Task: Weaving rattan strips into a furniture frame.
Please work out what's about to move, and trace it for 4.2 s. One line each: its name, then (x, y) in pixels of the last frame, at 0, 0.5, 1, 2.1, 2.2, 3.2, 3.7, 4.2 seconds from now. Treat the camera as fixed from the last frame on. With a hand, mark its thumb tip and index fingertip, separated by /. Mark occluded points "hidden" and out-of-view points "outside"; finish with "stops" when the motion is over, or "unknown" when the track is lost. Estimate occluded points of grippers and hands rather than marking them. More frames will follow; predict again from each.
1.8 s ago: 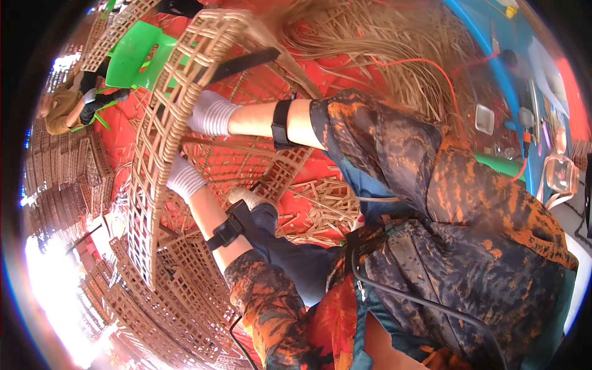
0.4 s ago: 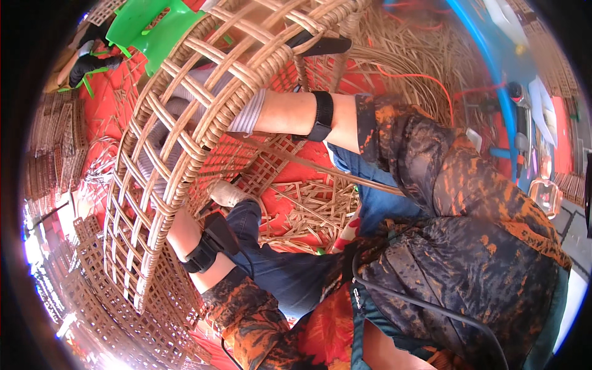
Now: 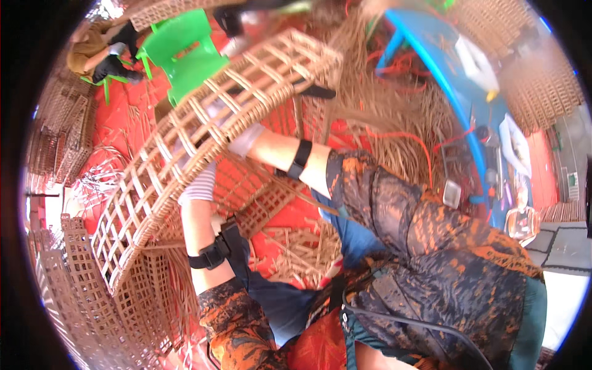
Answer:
woven rattan furniture frame: (196, 139) (198, 138) (187, 136) (171, 128) (171, 128) (184, 119) stops
long rattan strip: (301, 196) (333, 187) stops
left hand: (197, 170)/(189, 169) (228, 145)/(216, 134) (241, 163)/(237, 156) (231, 190)/(230, 185) (232, 192)/(232, 186) (204, 203)/(205, 198) (199, 199)/(200, 195) (220, 195)/(219, 197)
right hand: (192, 140)/(185, 128) (228, 159)/(223, 151) (240, 78)/(240, 65) (197, 91)/(205, 78) (197, 90)/(206, 77) unknown

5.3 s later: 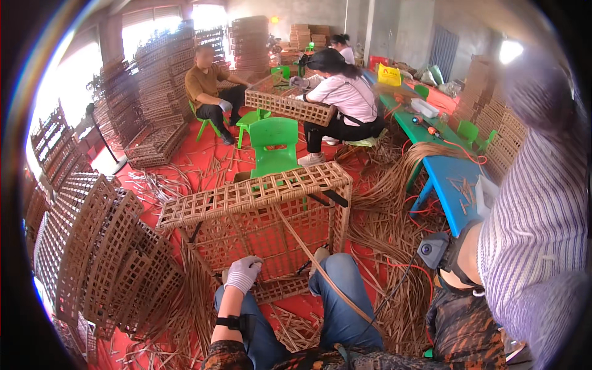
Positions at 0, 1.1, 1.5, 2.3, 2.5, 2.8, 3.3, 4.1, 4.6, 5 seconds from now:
long rattan strip: (324, 273) (324, 273) (324, 273) (311, 248) (309, 248) (312, 245) (305, 245) (301, 247) (304, 248) (300, 242)
left hand: (257, 265)/(259, 262) (160, 226)/(158, 207) (237, 235)/(240, 227) (273, 210)/(271, 202) (270, 207)/(269, 198) (266, 206)/(268, 201) (272, 201)/(271, 197) (279, 203)/(275, 201) (273, 204)/(266, 203) (268, 199)/(268, 200)
right hand: outside (422, 188)/(425, 139) (305, 228)/(304, 221) (293, 215)/(293, 220) (293, 216)/(292, 222) (286, 208)/(288, 203) (278, 203)/(280, 198) (278, 198)/(280, 191) stops

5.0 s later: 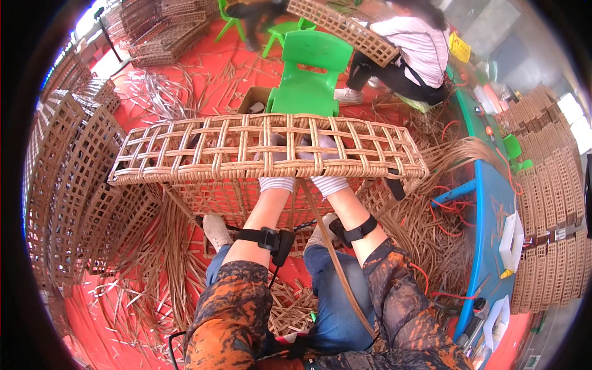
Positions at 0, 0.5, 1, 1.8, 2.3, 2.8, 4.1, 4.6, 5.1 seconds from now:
woven rattan furniture frame: (268, 148) (293, 148) (308, 148) (335, 146) (354, 150) (301, 144) (264, 162) (293, 152) (308, 150)
long rattan strip: (336, 262) (342, 263) (342, 263) (321, 260) (334, 257) (370, 223) (290, 205) (305, 205) (309, 200)
left hand: (289, 144)/(289, 143) (300, 152)/(294, 144) (298, 145)/(296, 139) (266, 140)/(268, 139) (281, 145)/(282, 144) (294, 145)/(290, 144) (291, 156)/(291, 152) (297, 150)/(292, 147) (297, 147)/(300, 148)
right hand: (299, 145)/(307, 139) (309, 148)/(314, 139) (311, 153)/(317, 147) (298, 150)/(299, 145) (312, 153)/(315, 146) (403, 274)/(404, 266) (311, 155)/(314, 148) (311, 149)/(311, 142) (313, 162)/(314, 160)

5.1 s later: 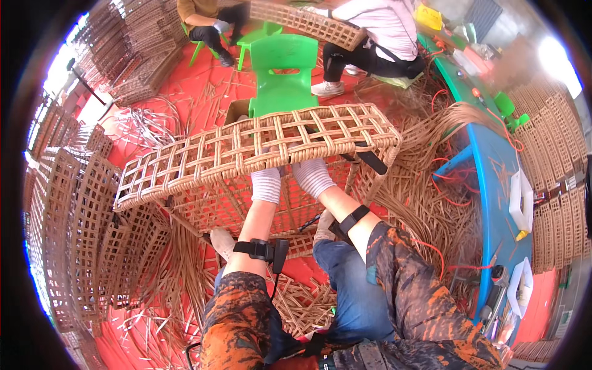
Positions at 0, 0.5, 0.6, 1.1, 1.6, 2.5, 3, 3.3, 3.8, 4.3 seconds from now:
long rattan strip: (286, 196) (287, 198) (282, 195) (288, 206) (285, 193) (286, 194) (295, 194) (288, 196) (287, 197) (262, 193)
left hand: (272, 149)/(275, 149) (278, 152)/(276, 145) (268, 160)/(267, 153) (282, 166)/(277, 158) (267, 152)/(269, 158) (266, 142)/(261, 138) (266, 131)/(267, 129) (266, 127)/(270, 128) (270, 138)/(273, 132) (275, 185)/(275, 170)
right hand: (291, 159)/(292, 157) (295, 174)/(299, 172) (293, 173)/(292, 171) (290, 171)/(293, 171) (302, 163)/(306, 162) (303, 167)/(303, 165) (301, 172)/(302, 170) (293, 165)/(292, 165) (282, 170)/(286, 168) (262, 187)/(262, 181)

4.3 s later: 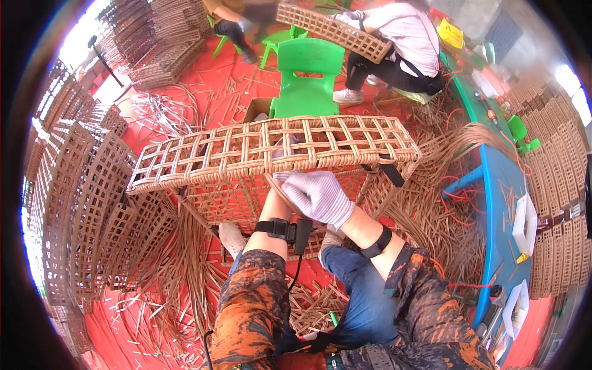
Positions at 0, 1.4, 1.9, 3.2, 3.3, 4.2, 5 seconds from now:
woven rattan furniture frame: (275, 150) (272, 155) (276, 152) (267, 144) (264, 143) (271, 147) (274, 144)
long rattan strip: (282, 192) (275, 196) (276, 194) (389, 242) (393, 237) (301, 189) (301, 191)
left hand: (294, 186)/(295, 172) (272, 184)/(272, 179) (271, 188)/(278, 173) (290, 136)/(294, 141) (287, 136)/(292, 142) (304, 143)/(301, 142) (291, 140)/(286, 135)
right hand: (286, 187)/(286, 181) (303, 149)/(301, 143) (302, 146)/(304, 143) (406, 301)/(411, 297) (406, 275)/(410, 272) (312, 139)/(312, 131) (316, 150)/(318, 140)

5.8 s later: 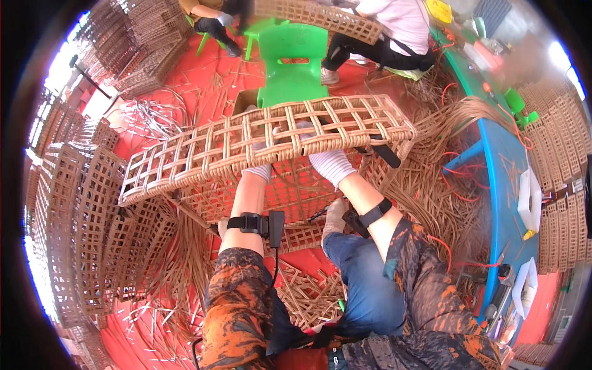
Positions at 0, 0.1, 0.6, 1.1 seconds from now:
woven rattan furniture frame: (266, 141) (265, 143) (253, 147) hidden
right hand: (299, 141)/(300, 133) (293, 140)/(293, 129) (283, 138)/(283, 130) (316, 175)/(324, 173)

